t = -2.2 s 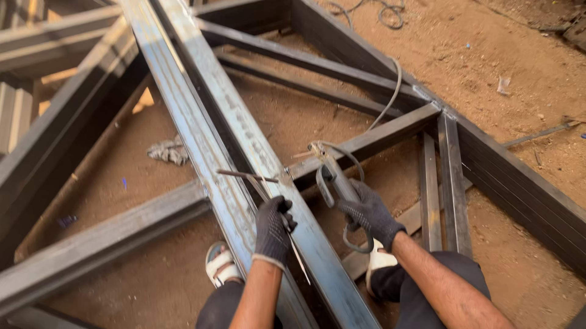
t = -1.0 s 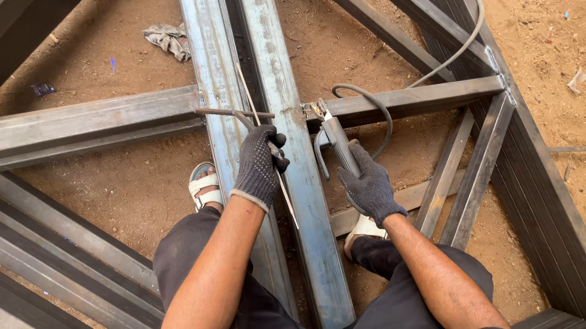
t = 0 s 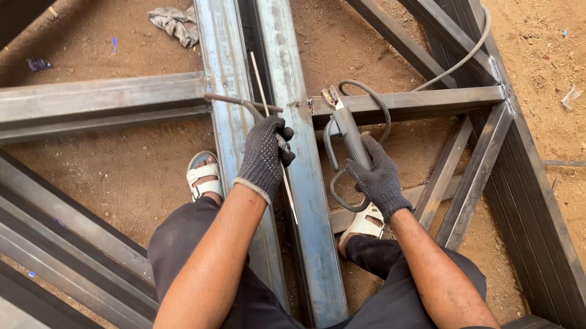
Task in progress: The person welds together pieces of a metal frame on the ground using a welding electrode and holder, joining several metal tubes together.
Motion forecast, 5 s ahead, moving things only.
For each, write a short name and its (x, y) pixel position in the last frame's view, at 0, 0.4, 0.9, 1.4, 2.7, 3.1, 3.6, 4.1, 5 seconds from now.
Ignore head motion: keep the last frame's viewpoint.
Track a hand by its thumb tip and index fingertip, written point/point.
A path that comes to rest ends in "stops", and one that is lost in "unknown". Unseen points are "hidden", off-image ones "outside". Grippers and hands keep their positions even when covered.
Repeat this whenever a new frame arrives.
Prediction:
grey welding electrode holder: (348, 131) (341, 134) (329, 144) (345, 126) stops
right hand: (347, 164)/(365, 135) (342, 166)/(358, 139) (343, 175)/(344, 148) (346, 162)/(362, 134) stops

